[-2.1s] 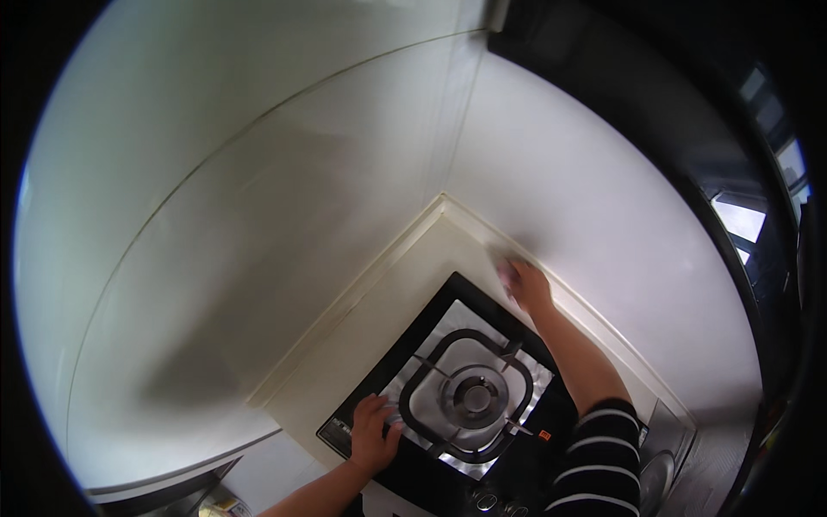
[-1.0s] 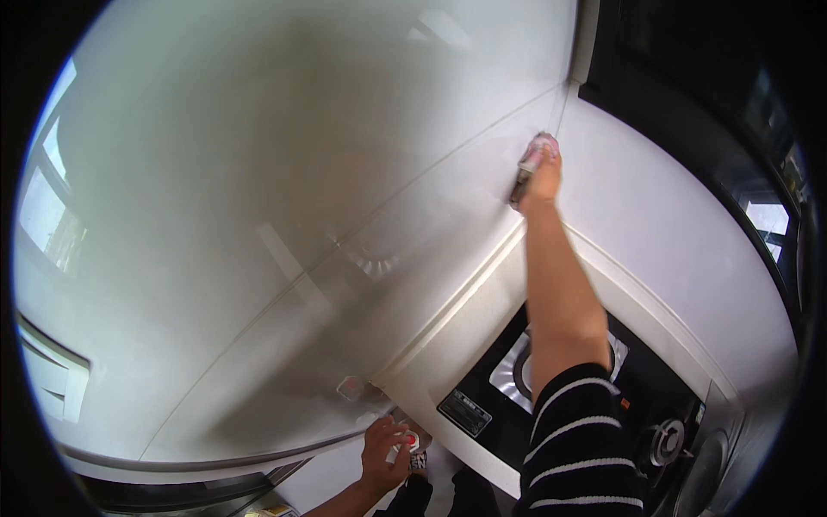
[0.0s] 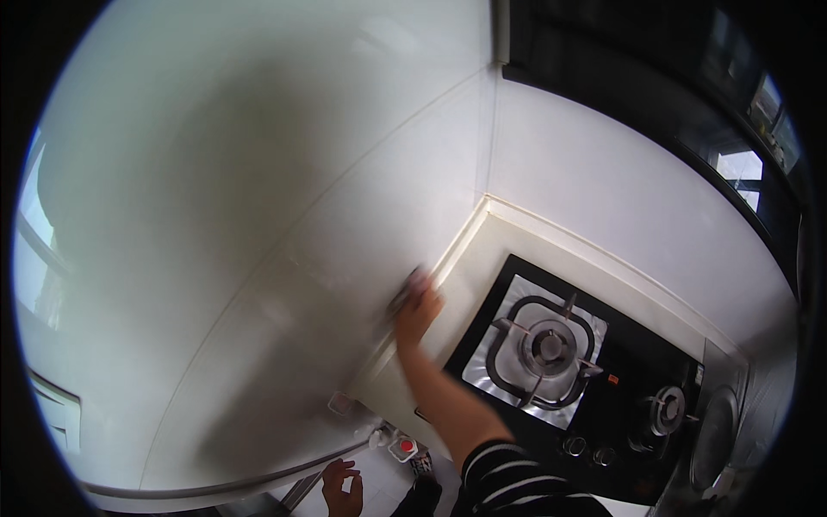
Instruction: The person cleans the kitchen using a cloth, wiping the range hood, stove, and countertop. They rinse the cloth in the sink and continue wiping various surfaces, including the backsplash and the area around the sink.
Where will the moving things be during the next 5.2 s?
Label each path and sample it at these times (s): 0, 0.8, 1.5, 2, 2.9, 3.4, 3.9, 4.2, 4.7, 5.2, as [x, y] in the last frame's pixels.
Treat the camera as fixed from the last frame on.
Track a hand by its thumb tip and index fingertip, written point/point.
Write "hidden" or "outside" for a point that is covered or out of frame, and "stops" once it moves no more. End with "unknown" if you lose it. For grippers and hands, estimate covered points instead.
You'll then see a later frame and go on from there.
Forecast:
pink and white cloth: [411, 292] [451, 223] [387, 317] [477, 367] [635, 97] [802, 265] [652, 102] [781, 226] [767, 202] [589, 63]
left hand: [358, 476]/[356, 473] [366, 477]/[365, 472] [372, 492]/[369, 486] [394, 458]/[395, 454] [584, 397]/[586, 392] [537, 379]/[539, 375] [642, 222]/[646, 194] [607, 289]/[614, 264] [587, 336]/[590, 314] [511, 332]/[507, 312]
right hand: [413, 289]/[422, 275] [454, 209]/[461, 207] [384, 320]/[393, 301] [493, 367]/[483, 351] [628, 110]/[613, 95] [796, 279]/[800, 264] [649, 123]/[639, 97] [784, 218]/[788, 207] [750, 205]/[764, 169] [566, 72]/[562, 28]

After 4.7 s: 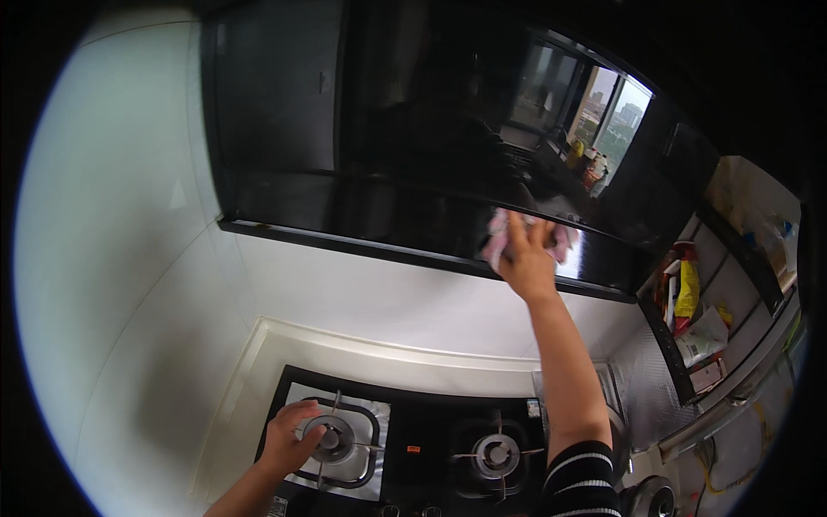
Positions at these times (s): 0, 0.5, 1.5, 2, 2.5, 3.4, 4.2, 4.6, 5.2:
pink and white cloth: [523, 240] [292, 190] [513, 236] [496, 236] [526, 238] [512, 240] [510, 245] [518, 247] [493, 240]
left hand: [322, 430]/[317, 413] [256, 436]/[249, 422] [321, 451]/[317, 437] [335, 447]/[331, 433] [314, 449]/[311, 437] [351, 446]/[351, 433] [375, 350]/[369, 306] [406, 311]/[403, 251] [401, 314]/[406, 250]
right hand: [501, 253]/[511, 211] [273, 205]/[268, 162] [490, 256]/[494, 201] [468, 248]/[483, 200] [512, 256]/[509, 209] [490, 261]/[507, 197] [468, 249]/[514, 200] [505, 245]/[527, 212] [468, 234]/[503, 211]

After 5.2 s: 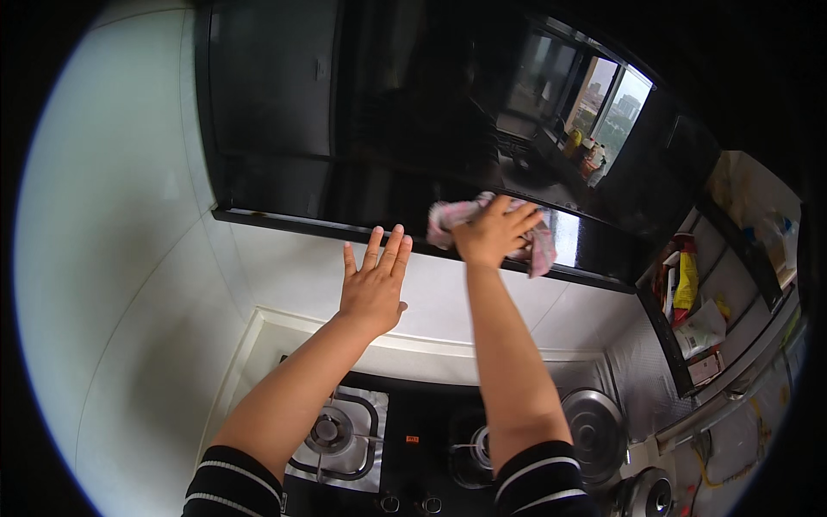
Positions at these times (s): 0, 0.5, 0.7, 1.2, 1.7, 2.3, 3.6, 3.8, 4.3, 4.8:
pink and white cloth: [494, 227] [535, 240] [499, 229] [430, 214] [415, 210] [555, 238] [478, 220] [585, 242] [579, 254] [353, 218]
right hand: [468, 222]/[504, 198] [504, 244]/[540, 198] [472, 233]/[502, 183] [397, 219]/[425, 172] [389, 213]/[419, 171] [535, 229]/[551, 205] [463, 231]/[457, 189] [570, 242]/[580, 218] [551, 215]/[590, 224] [374, 225]/[364, 191]

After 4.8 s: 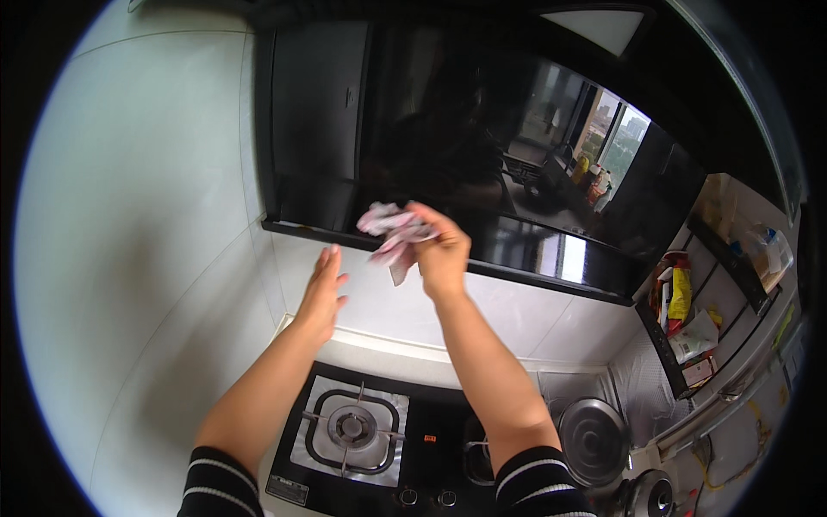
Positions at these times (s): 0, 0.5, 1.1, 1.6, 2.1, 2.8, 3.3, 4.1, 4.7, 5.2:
pink and white cloth: [395, 235] [491, 337] [632, 260] [442, 185] [311, 182] [594, 248] [602, 186] [471, 237] [471, 240] [305, 204]
left hand: [338, 252]/[328, 257] [463, 327]/[463, 322] [417, 307]/[428, 313] [290, 326]/[303, 332] [276, 336]/[287, 341] [408, 293]/[396, 260] [401, 296]/[397, 241] [360, 309]/[366, 268] [327, 308]/[321, 263] [308, 317]/[297, 271]
right hand: [412, 242]/[406, 213] [516, 334]/[516, 303] [652, 258]/[644, 249] [415, 188]/[464, 176] [314, 210]/[309, 193] [603, 269]/[602, 247] [570, 185]/[591, 159] [466, 257]/[455, 237] [439, 239]/[447, 207] [300, 220]/[282, 213]

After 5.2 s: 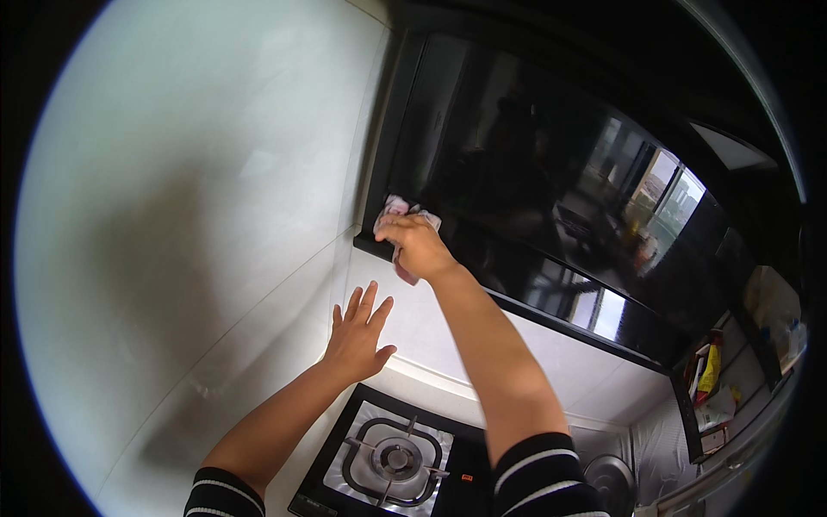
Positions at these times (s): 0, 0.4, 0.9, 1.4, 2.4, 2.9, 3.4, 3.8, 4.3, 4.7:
pink and white cloth: [404, 230] [572, 175] [681, 207] [698, 229] [731, 292] [690, 327] [708, 312] [516, 189] [580, 121] [398, 98]
left hand: [387, 349]/[386, 300] [449, 285]/[458, 224] [486, 271]/[499, 209] [589, 271]/[620, 225] [625, 275]/[652, 230] [624, 278]/[653, 236] [549, 309]/[573, 269] [450, 295]/[460, 241] [404, 255]/[403, 198] [393, 251]/[387, 199]
right hand: [394, 246]/[378, 234] [580, 200]/[577, 172] [667, 201]/[675, 202] [692, 243]/[711, 222] [723, 297]/[738, 284] [697, 325]/[702, 320] [699, 303]/[712, 299] [502, 216]/[495, 190] [550, 115]/[572, 89] [396, 137]/[373, 115]

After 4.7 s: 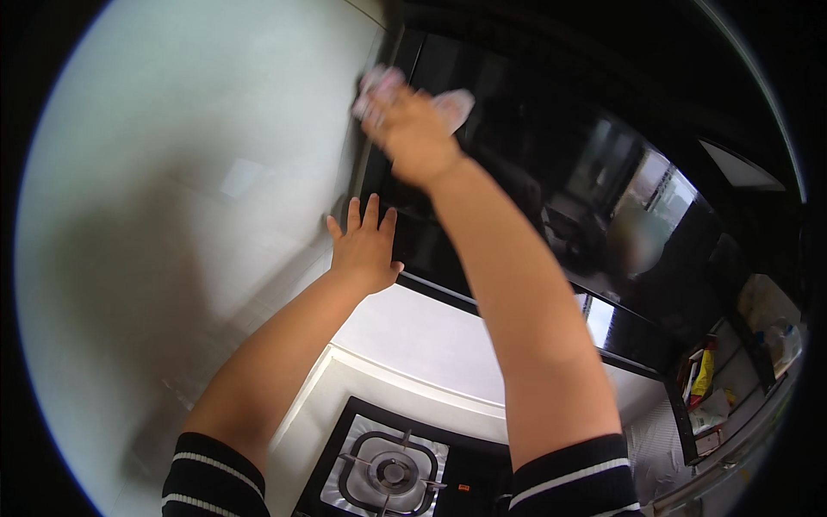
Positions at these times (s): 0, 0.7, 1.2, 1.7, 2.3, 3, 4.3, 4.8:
pink and white cloth: [403, 103] [508, 141] [710, 268] [496, 214] [738, 286] [682, 343] [587, 387] [602, 371]
left hand: [398, 267]/[391, 211] [400, 292]/[391, 255] [446, 306]/[442, 268] [456, 313]/[454, 273] [561, 313]/[577, 263] [554, 336]/[577, 280] [577, 369]/[579, 379] [598, 363]/[590, 381]
right hand: [401, 145]/[376, 121] [487, 182]/[480, 139] [686, 262]/[710, 248] [486, 243]/[474, 219] [725, 283]/[742, 271] [665, 340]/[682, 337] [603, 377]/[601, 354] [609, 392]/[612, 376]

